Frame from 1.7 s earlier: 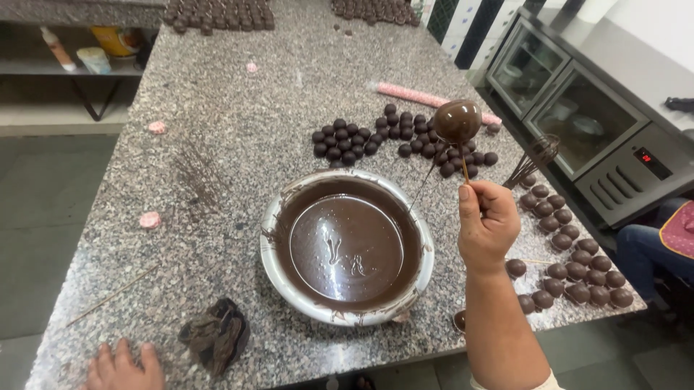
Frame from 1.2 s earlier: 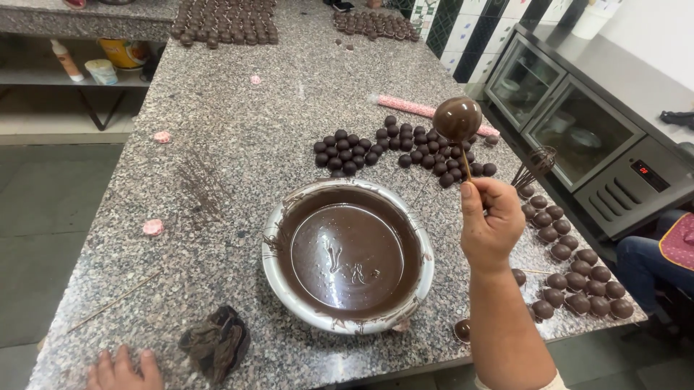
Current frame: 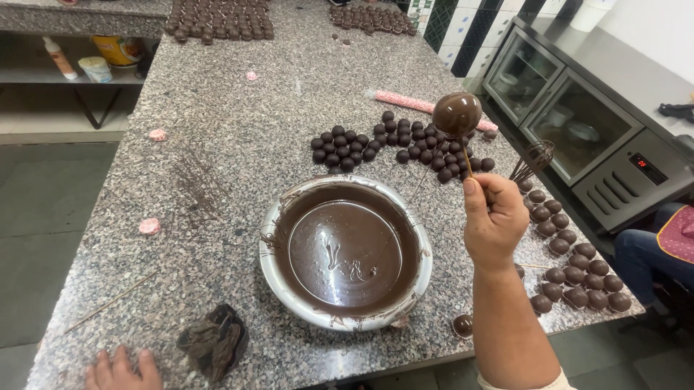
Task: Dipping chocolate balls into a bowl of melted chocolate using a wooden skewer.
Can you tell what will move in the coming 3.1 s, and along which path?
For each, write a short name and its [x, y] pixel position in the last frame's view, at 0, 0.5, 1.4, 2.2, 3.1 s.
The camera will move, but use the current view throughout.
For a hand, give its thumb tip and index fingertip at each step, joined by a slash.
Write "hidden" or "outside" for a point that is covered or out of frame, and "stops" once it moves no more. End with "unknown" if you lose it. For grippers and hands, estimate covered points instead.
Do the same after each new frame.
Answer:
chocolate ball on wooden skewer: [457, 115] [441, 127] [398, 184] [396, 192] [406, 190]
right hand: [469, 186]/[474, 181] [464, 188]/[458, 188] [426, 229]/[425, 230] [424, 234]/[420, 238] [427, 238]/[429, 235]

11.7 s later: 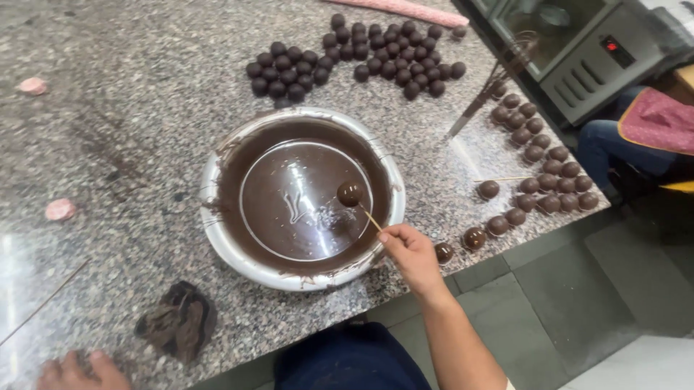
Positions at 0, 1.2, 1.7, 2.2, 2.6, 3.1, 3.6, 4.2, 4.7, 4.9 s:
chocolate ball on wooden skewer: [350, 195] [352, 199] [353, 201] [355, 204] [356, 204] [365, 192] [370, 185] [357, 193] [355, 195] [351, 198]
right hand: [383, 236]/[380, 236] [386, 236]/[383, 236] [391, 244]/[388, 241] [391, 247]/[387, 244] [390, 246]/[386, 245] [394, 237]/[391, 237] [396, 232]/[395, 232] [394, 233]/[392, 233] [392, 235]/[390, 234] [388, 237]/[387, 235]

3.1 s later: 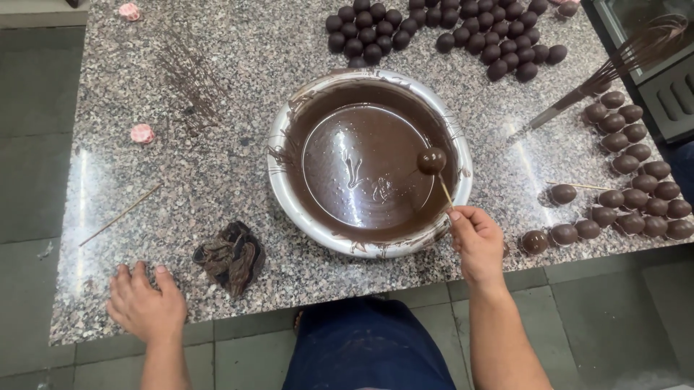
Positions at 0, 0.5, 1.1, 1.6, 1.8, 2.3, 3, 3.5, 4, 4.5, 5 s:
chocolate ball on wooden skewer: [432, 161] [440, 155] [424, 160] [421, 162] [416, 165] [415, 166] [425, 160] [423, 157] [420, 157] [424, 154] [426, 157]

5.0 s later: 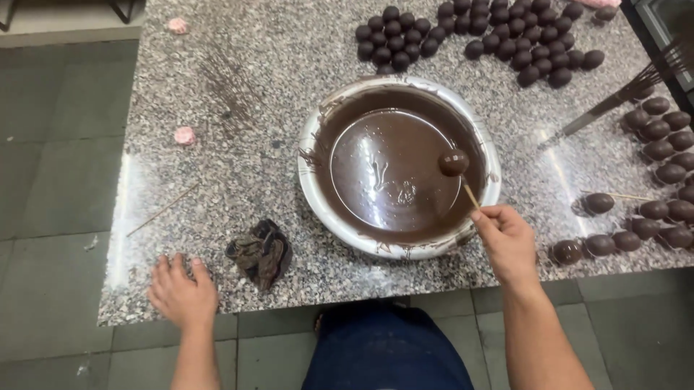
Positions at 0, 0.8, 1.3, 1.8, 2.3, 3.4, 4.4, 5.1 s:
chocolate ball on wooden skewer: [453, 164] [436, 176] [436, 173] [444, 177] [438, 173] [448, 170] [450, 173] [445, 179]
right hand: [475, 215]/[475, 214] [474, 218]/[474, 217] [472, 217]/[472, 216] [476, 226]/[477, 226] [472, 218]/[473, 217] [475, 219]/[474, 217] [478, 219]/[474, 219] [479, 229]/[474, 229]

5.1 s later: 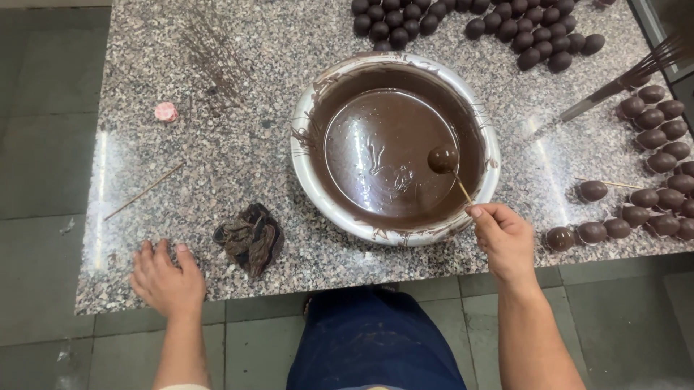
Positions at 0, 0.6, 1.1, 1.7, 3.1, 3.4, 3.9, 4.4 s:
chocolate ball on wooden skewer: [442, 160] [446, 162] [444, 166] [463, 150] [474, 154] [465, 164] [460, 166] [466, 158]
small pink paper cup: hidden hidden hidden hidden [470, 233] [451, 241] [418, 255] [390, 257]
left hand: [182, 247]/[164, 240] [185, 247]/[167, 239] [185, 246]/[167, 239] [186, 248]/[168, 240] [454, 277]/[455, 258] [464, 258]/[457, 237] [413, 278]/[421, 262] [386, 277]/[390, 266]
right hand: [476, 212]/[470, 212] [478, 213]/[471, 215] [480, 214]/[471, 215] [496, 213]/[490, 209] [525, 199]/[517, 200] [519, 201]/[511, 203] stops

